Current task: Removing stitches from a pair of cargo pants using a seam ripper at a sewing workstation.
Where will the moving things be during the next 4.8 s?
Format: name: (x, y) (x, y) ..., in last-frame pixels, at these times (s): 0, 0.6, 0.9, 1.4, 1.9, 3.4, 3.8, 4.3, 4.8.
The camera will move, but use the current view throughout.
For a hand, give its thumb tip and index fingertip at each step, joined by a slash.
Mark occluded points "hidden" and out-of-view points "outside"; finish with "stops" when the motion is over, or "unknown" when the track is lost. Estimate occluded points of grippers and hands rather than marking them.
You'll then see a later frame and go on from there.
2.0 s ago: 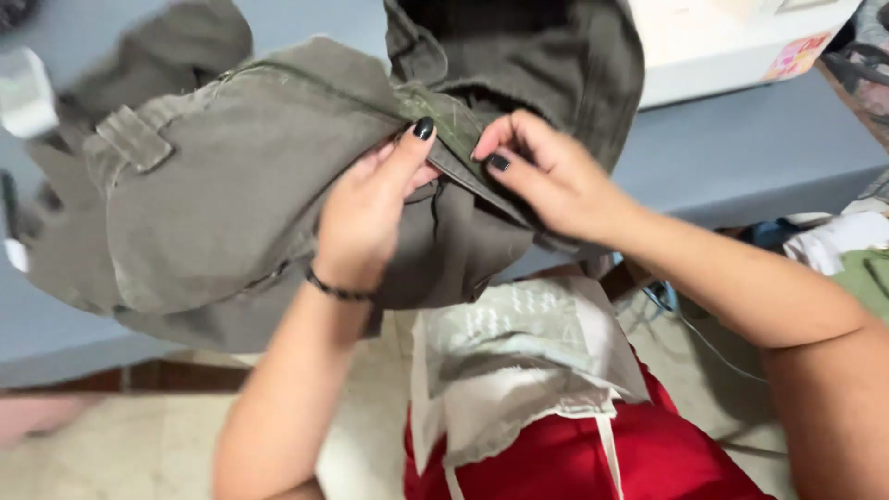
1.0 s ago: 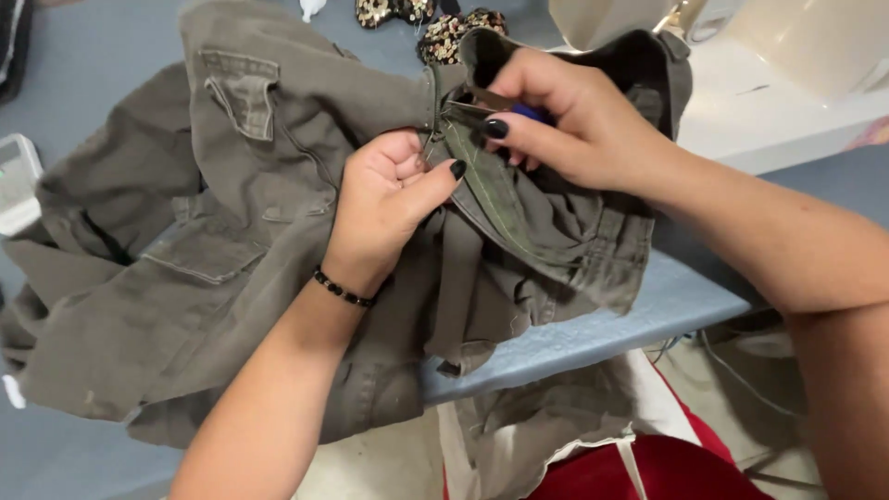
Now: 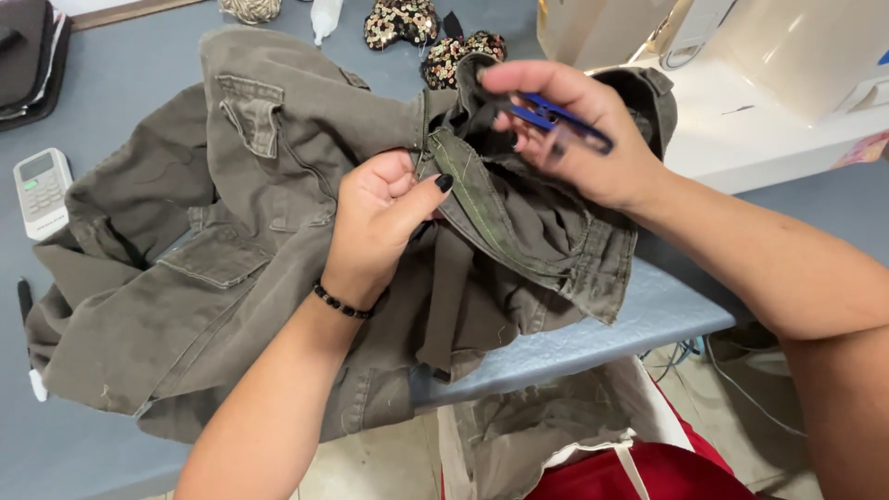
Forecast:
blue thread snips: (553, 119) (543, 132) (538, 136) (536, 139) (535, 138) (537, 145) (543, 139) (539, 144) (538, 145)
left hand: (447, 181)/(443, 187) (454, 180)/(444, 189) (454, 180)/(454, 181) (454, 181)/(416, 204) (453, 181)/(444, 182) (458, 182)/(461, 179) (456, 183)/(448, 191) (459, 183)/(463, 176) (460, 182)/(447, 192)
right hand: (536, 149)/(493, 81) (518, 136)/(491, 92) (506, 145)/(487, 136) (502, 151)/(489, 146) (497, 152)/(487, 152) (500, 160)/(488, 159) (503, 152)/(496, 158) (500, 157)/(489, 160) (502, 160)/(492, 160)

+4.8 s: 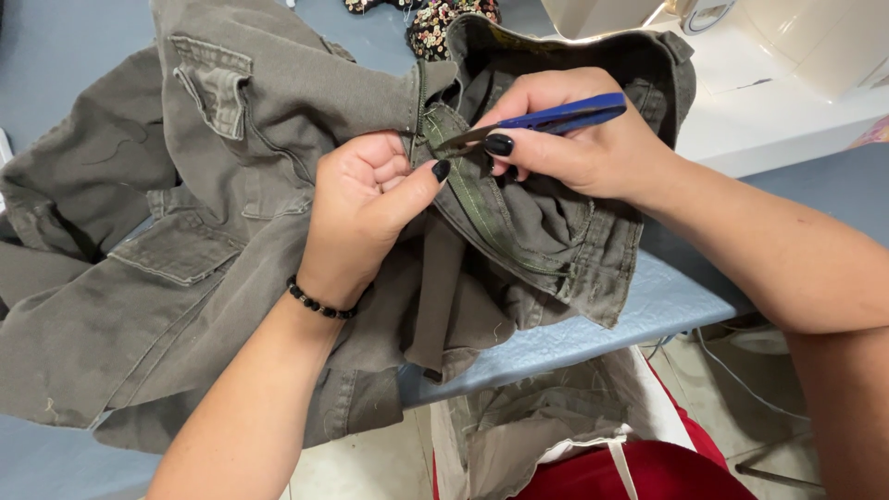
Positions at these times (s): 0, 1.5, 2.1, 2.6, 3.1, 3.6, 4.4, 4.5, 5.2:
blue thread snips: (533, 122) (538, 140) (539, 120) (538, 126) (536, 126) (540, 139) (537, 124) (536, 126) (544, 121)
left hand: (446, 164)/(432, 175) (442, 163)/(397, 189) (447, 165)/(440, 173) (446, 164)/(403, 191) (447, 166)/(443, 168) (445, 165)/(410, 187) (446, 165)/(432, 180) (446, 163)/(403, 191) (448, 166)/(406, 192)
right hand: (494, 139)/(482, 139) (492, 155)/(481, 159) (491, 141)/(484, 145) (493, 144)/(483, 148) (490, 145)/(484, 149) (495, 161)/(485, 165) (491, 144)/(484, 148) (488, 146)/(485, 151) (495, 139)/(493, 146)

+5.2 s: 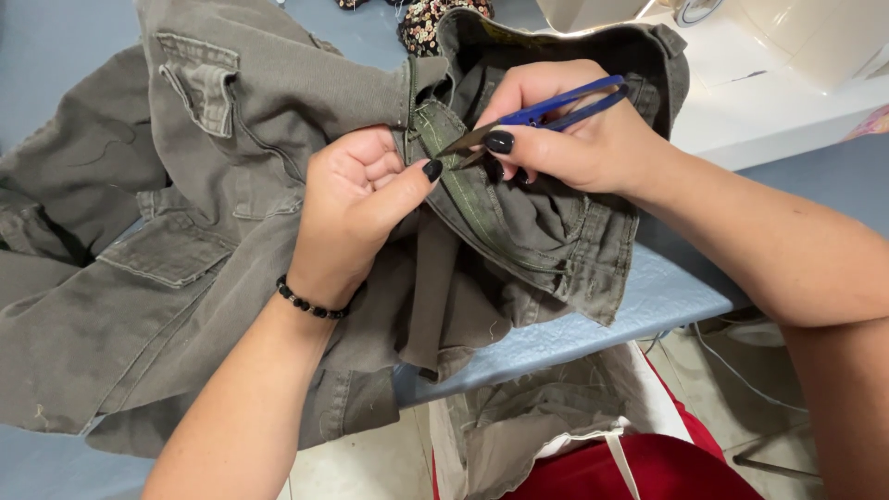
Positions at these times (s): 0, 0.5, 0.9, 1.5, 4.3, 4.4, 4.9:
olive cargo pants: (288, 208) (290, 204) (291, 203) (287, 207) (332, 232) (323, 221) (295, 206)
blue thread snips: (536, 117) (540, 111) (516, 148) (559, 133) hidden hidden (508, 137)
left hand: (439, 163)/(398, 190) (437, 167)/(438, 165) (441, 167)/(379, 193) (438, 165)/(414, 185) (467, 209)/(440, 169) (457, 199)/(444, 151) (428, 179)/(441, 155)
right hand: (487, 135)/(485, 143) (490, 119)/(469, 88) (461, 161)/(466, 146) (487, 152)/(497, 140) (295, 7)/outside outside (478, 197)/(471, 119)

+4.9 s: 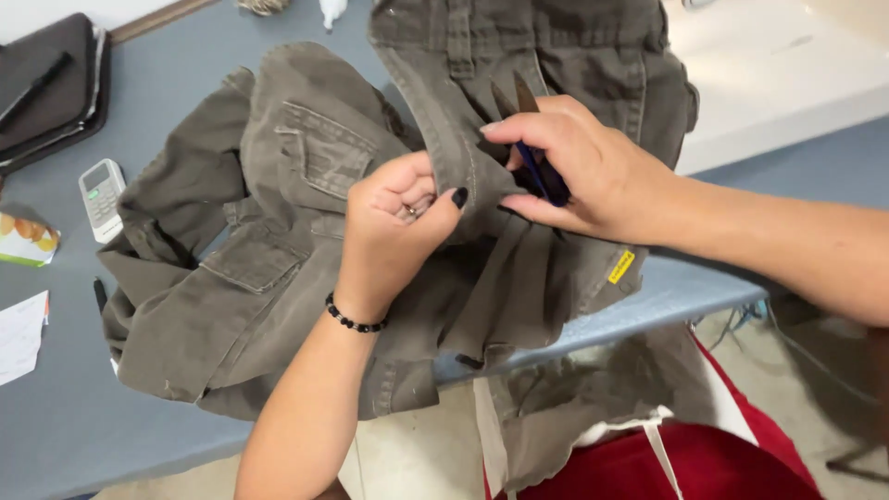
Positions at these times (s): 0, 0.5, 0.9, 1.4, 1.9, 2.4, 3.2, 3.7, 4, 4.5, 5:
blue thread snips: (532, 146) (551, 136) (553, 131) (563, 157) (560, 165) stops
left hand: (457, 190)/(468, 168) (460, 190)/(469, 161) (474, 191)/(471, 145) (477, 197)/(475, 155) (476, 199)/(476, 171) (477, 197)/(440, 197) (477, 199)/(443, 200) stops
right hand: (507, 204)/(494, 133) (508, 212)/(518, 96) (532, 237)/(523, 71) (527, 159)/(505, 157) (521, 175)/(505, 167) (521, 175)/(500, 169) (519, 173)/(501, 168) (523, 178)/(499, 173) (517, 175)/(500, 170) (514, 185)/(498, 180) (518, 181)/(501, 178)

